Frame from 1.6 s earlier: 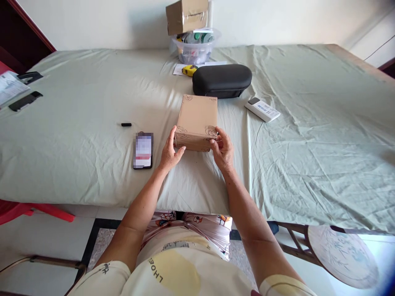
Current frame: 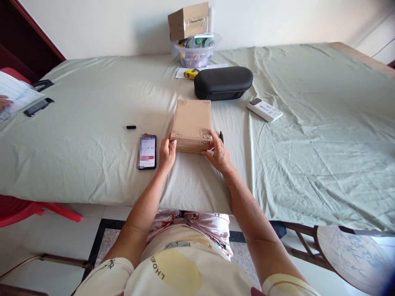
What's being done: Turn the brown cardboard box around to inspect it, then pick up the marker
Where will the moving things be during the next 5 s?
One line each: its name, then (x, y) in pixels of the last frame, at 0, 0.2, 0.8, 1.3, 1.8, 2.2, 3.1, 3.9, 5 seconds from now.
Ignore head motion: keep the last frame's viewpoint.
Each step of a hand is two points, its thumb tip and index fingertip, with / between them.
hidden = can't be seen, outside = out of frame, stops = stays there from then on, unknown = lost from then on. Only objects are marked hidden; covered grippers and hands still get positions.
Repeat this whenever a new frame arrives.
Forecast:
brown cardboard box: (192, 126) (192, 125) (191, 127) (193, 127) (195, 126) (196, 129) (186, 117) (202, 117) (192, 117)
black marker: (222, 138) (222, 138) (221, 139) (232, 139) (224, 146) stops
left hand: (174, 141)/(173, 133) (173, 139)/(169, 129) (185, 147)/(175, 130) (191, 151)/(185, 139) (188, 149)/(184, 138) (177, 146)/(180, 140) (168, 142)/(163, 138) (184, 148)/(179, 143) (191, 153)/(166, 131)
right hand: (203, 150)/(207, 130) (201, 151)/(206, 132) (218, 141)/(217, 137) (230, 138)/(232, 130) (190, 155)/(186, 141) (212, 138)/(217, 124) (215, 142)/(216, 129) (213, 141)/(213, 132) (191, 156)/(195, 158)

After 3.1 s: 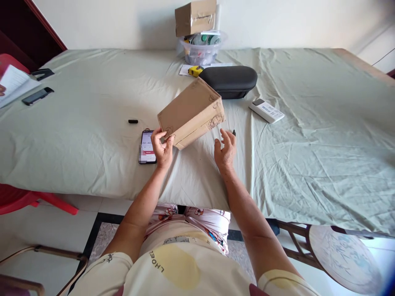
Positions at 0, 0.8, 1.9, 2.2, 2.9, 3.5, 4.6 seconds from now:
brown cardboard box: (191, 113) (206, 114) (196, 114) (202, 113) (211, 119) (204, 122) (213, 126)
left hand: (172, 138)/(166, 133) (186, 144)/(181, 140) (193, 150)/(170, 127) (195, 154)/(172, 126) (195, 151)/(179, 127) (185, 150)/(186, 132) (191, 156)/(180, 128)
right hand: (217, 140)/(219, 127) (216, 139)/(216, 130) (193, 153)/(196, 155) (196, 149)/(199, 150) (193, 152)/(196, 150) (236, 140)/(229, 143) unknown

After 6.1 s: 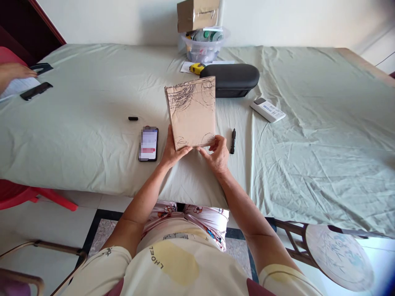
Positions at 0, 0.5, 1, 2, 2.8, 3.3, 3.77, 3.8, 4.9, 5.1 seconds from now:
right hand: (196, 147)/(210, 136) (199, 144)/(210, 135) (208, 143)/(210, 138) (204, 143)/(220, 123) (192, 151)/(199, 138) (198, 145)/(205, 132) (194, 149)/(221, 124) (194, 149)/(221, 125) (209, 139)/(206, 136) (204, 141)/(202, 140)

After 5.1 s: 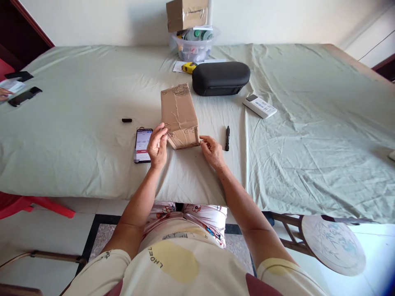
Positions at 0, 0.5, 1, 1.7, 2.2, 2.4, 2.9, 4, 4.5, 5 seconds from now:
brown cardboard box: (180, 116) (191, 115) (193, 114) (196, 114) (191, 107) (192, 109) (195, 111) (199, 114) (191, 115) (195, 126)
left hand: (165, 136)/(167, 129) (184, 146)/(187, 135) (190, 151)/(193, 145) (181, 146)/(178, 127) (179, 143)/(172, 125) (179, 141)/(172, 126) (177, 138)/(176, 134) (195, 147)/(168, 126) (184, 145)/(168, 124) (181, 146)/(179, 128)
right hand: (199, 140)/(198, 138) (203, 146)/(214, 125) (204, 145)/(213, 130) (212, 143)/(210, 137) (205, 141)/(212, 125) (204, 139)/(207, 128) (205, 137)/(205, 140) (190, 147)/(189, 148) (217, 137)/(217, 128) (224, 136)/(221, 127)

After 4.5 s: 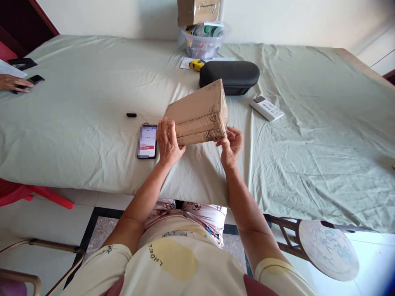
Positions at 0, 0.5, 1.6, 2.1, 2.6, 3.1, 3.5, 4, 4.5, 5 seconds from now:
brown cardboard box: (197, 113) (201, 125) (194, 122) (196, 119) (198, 118) (197, 119) (193, 118) (191, 114) (200, 110) (198, 115)
left hand: (188, 144)/(174, 121) (184, 144)/(184, 125) (192, 145)/(194, 129) (201, 149)/(195, 132) (193, 145)/(194, 136) (186, 141)/(188, 138) (179, 136)/(180, 133) (170, 133)/(170, 129) (182, 138)/(177, 135) (181, 139)/(179, 142)
right hand: (223, 137)/(223, 128) (231, 137)/(227, 127) (215, 136)/(215, 130) (199, 145)/(198, 142) (213, 135)/(215, 130) (222, 131)/(218, 133) (215, 134)/(212, 136) (214, 135)/(213, 134) (220, 136)/(217, 130) (205, 139)/(207, 142)

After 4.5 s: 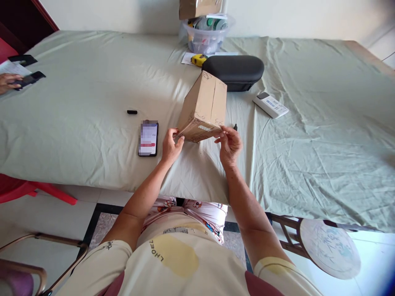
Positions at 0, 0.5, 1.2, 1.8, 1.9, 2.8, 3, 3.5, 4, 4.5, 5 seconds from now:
brown cardboard box: (202, 107) (200, 112) (199, 111) (200, 112) (199, 113) (200, 112) (207, 113) (212, 119) (206, 120) (198, 117) (197, 114)
left hand: (183, 135)/(178, 132) (182, 136)/(180, 140) (178, 138)/(178, 140) (181, 137)/(178, 131) (183, 136)/(174, 124) (193, 137)/(171, 116) (194, 141)/(176, 119) (193, 142)/(179, 119) (184, 142)/(172, 115) (174, 131)/(166, 115) (182, 133)/(170, 118)
right hand: (222, 133)/(219, 127) (207, 136)/(209, 139) (204, 143)/(205, 141) (203, 146)/(204, 146) (203, 146)/(204, 146) (198, 141)/(197, 136) (207, 142)/(209, 130) (213, 140)/(212, 134) (243, 126)/(238, 127) (229, 127)/(225, 130) (225, 129)/(224, 128)

